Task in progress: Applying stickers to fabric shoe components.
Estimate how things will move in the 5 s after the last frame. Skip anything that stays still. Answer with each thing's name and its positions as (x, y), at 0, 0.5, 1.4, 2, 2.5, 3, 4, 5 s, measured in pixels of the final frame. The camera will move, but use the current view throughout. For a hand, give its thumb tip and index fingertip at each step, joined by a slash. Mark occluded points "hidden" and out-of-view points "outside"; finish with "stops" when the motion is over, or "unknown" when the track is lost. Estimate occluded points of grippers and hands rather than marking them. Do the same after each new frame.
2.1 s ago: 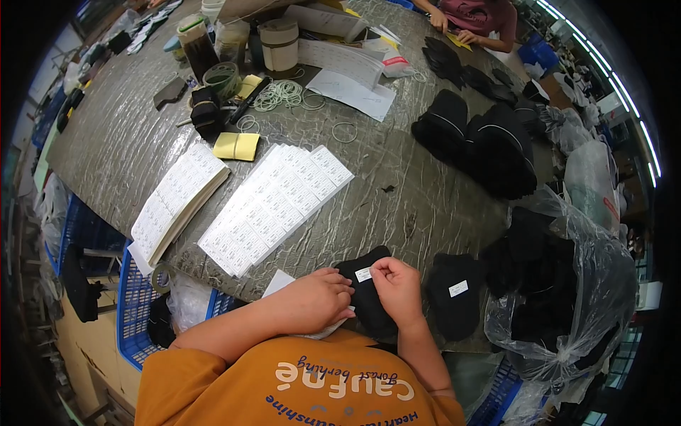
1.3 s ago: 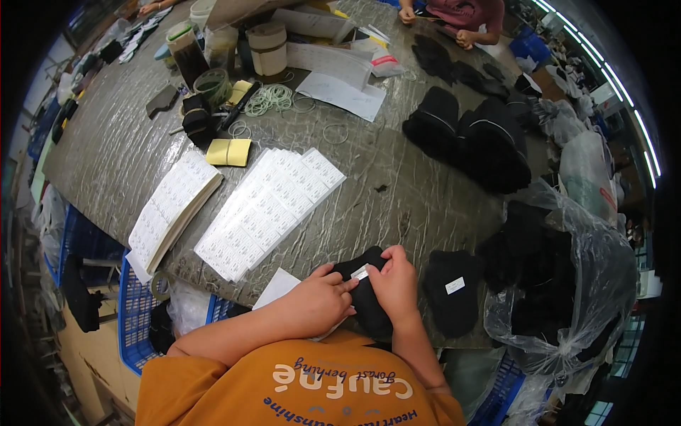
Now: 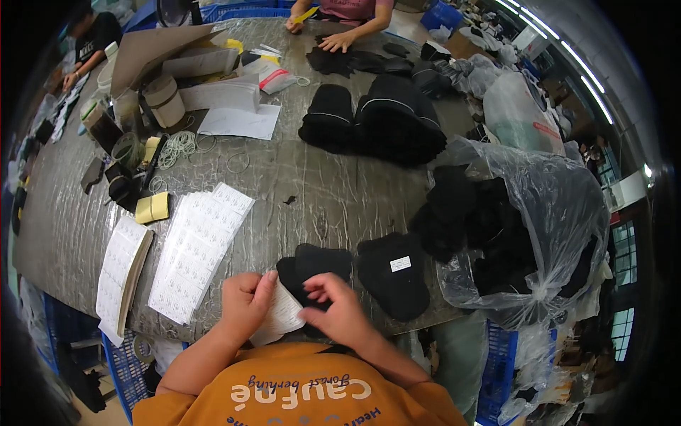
black fabric shoe piece: (319, 268) (319, 268) (319, 268) (305, 299) (309, 302) (309, 301) (312, 302) (318, 300)
white sticker backing sheet: (279, 311) (277, 303) (274, 331) (288, 327) (242, 309) (243, 309) (294, 328) (294, 324)
small white sticker: hidden hidden (319, 269) (323, 273) (315, 285) (309, 285) (305, 285) (309, 281)
left hand: (276, 280)/(260, 301) (273, 287)/(262, 293) (281, 324)/(271, 317) (283, 338)/(268, 332) (297, 336)/(288, 326) (298, 334)/(287, 326) (292, 332)/(284, 327) (296, 314)/(292, 307)
right hand: (301, 309)/(308, 286) (296, 301)/(302, 287) (326, 270)/(331, 269) (327, 275)/(331, 273) (321, 282)/(324, 283) (315, 281)/(318, 282) (312, 282)/(321, 276) (325, 275)/(333, 274)

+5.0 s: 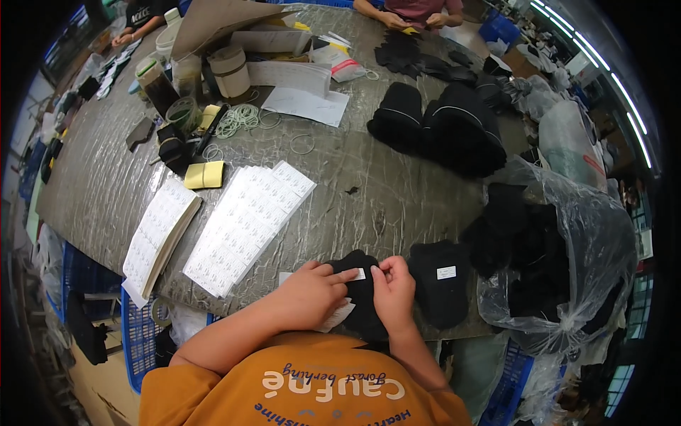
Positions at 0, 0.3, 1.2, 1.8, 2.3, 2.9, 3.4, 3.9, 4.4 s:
black fabric shoe piece: (361, 294) (424, 294) (440, 288) (440, 288) (440, 288) (440, 288) (440, 288) (440, 288) hidden
black fabric shoe piece: hidden (358, 293) (358, 293) (358, 293) (358, 293) (358, 293) (358, 293) (361, 281) (435, 285)
white sticker backing sheet: (334, 314) (319, 306) (266, 299) (264, 309) (264, 310) (264, 309) (266, 308) (330, 315) (318, 305)
small white sticker: (356, 274) (424, 284) (445, 282) (445, 282) (445, 282) (445, 282) (445, 282) (445, 282) hidden
small white sticker: hidden hidden (370, 281) (368, 286) (362, 287) (358, 284) (360, 283) (363, 282) (446, 279)
left hand: (338, 304)/(335, 296) (323, 291)/(318, 288) (325, 333)/(326, 320) (327, 326)/(326, 318) (328, 323)/(326, 316) (331, 321)/(331, 313) (331, 318)/(332, 310) (342, 296)/(341, 292) (333, 273)/(332, 274)
right hand: (374, 270)/(381, 271) (448, 268)/(453, 265) (378, 278)/(379, 279) (374, 283)/(375, 285) (369, 283)/(370, 284) (366, 281)/(368, 282) (372, 277)/(382, 266) (374, 280)/(382, 273) (449, 274)/(451, 268)

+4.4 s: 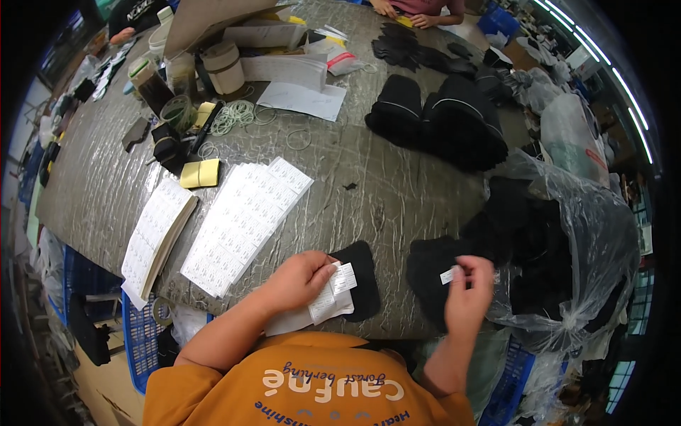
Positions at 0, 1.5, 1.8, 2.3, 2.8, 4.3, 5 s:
black fabric shoe piece: (361, 280) (361, 280) (354, 283) (356, 282) (418, 287) (444, 284) (444, 284)
white sticker backing sheet: (317, 304) (262, 296) (263, 294) (272, 287) (311, 312) (261, 295) (263, 295)
small white sticker: hidden (350, 268) (350, 267) (351, 265) (420, 274) (453, 277) (453, 277)
left hand: (332, 270)/(331, 271) (327, 305)/(326, 295) (328, 304)/(327, 294) (330, 293)/(327, 286) (326, 294)/(324, 289) (327, 317)/(323, 303) (335, 319)/(325, 308)
right hand: (451, 271)/(453, 265) (357, 268)/(358, 265) (362, 264)/(374, 248) (372, 262)/(378, 262) (442, 268)/(451, 267) (355, 277)/(357, 279) (355, 275)/(357, 277)

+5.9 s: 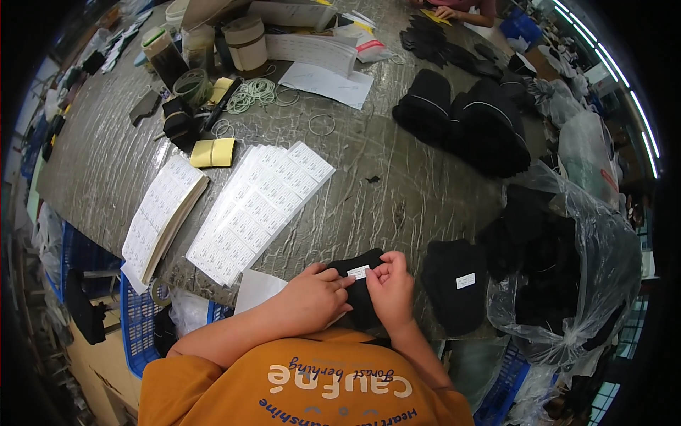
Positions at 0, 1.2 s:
black fabric shoe piece: (361, 289) (421, 283)
white sticker backing sheet: (264, 292) (312, 264)
small white sticker: (359, 273) (416, 268)
left hand: (344, 312)/(344, 292) (335, 241)/(323, 242)
right hand: (367, 272)/(381, 258) (439, 265)/(447, 264)

